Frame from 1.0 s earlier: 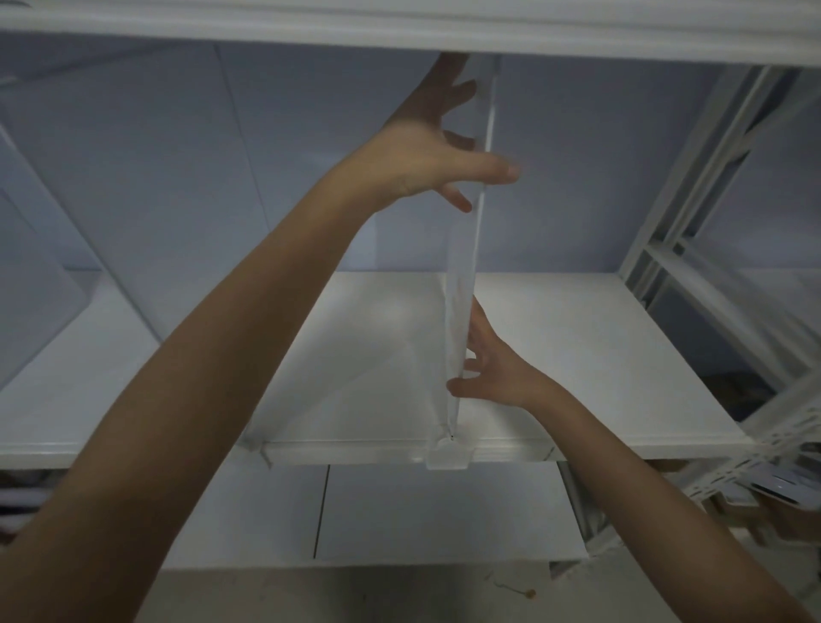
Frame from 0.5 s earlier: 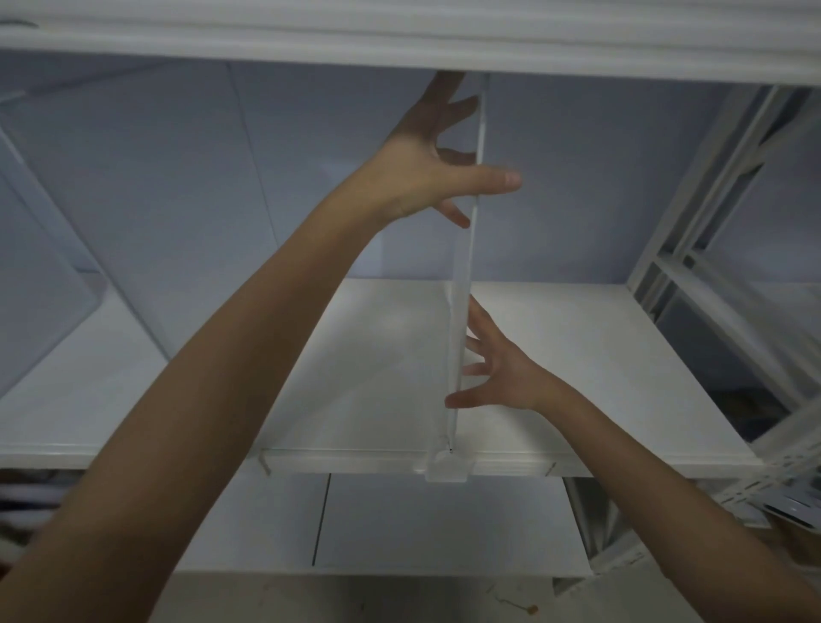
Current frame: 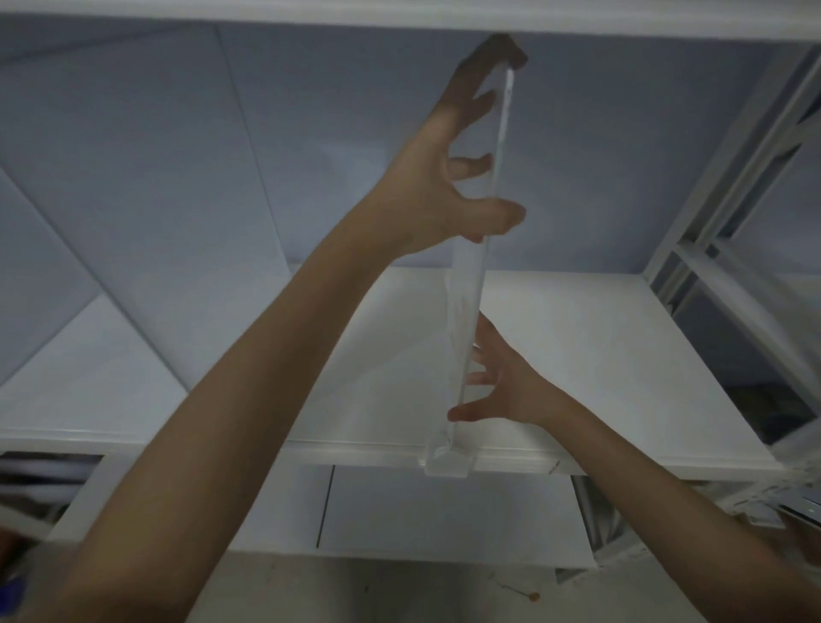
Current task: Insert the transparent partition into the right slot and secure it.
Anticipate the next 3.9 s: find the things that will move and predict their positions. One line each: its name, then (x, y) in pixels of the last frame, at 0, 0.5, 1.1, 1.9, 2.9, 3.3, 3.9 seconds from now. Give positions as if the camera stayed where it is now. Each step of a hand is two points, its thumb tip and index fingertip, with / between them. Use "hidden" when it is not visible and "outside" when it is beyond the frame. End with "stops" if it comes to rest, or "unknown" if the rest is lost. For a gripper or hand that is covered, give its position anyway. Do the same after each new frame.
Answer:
transparent partition panel: (471, 263) (459, 264) (483, 250) stops
left hand: (521, 208)/(515, 66) (516, 215)/(505, 70) (431, 476)/(427, 406) (436, 463)/(433, 427) (499, 464)/(493, 426) (534, 465)/(524, 429) (553, 466)/(543, 433)
right hand: (443, 413)/(453, 302) (439, 417)/(447, 312) (467, 466)/(455, 489) (440, 445)/(436, 457) (509, 451)/(496, 459) (546, 456)/(531, 465) (564, 454)/(552, 464)

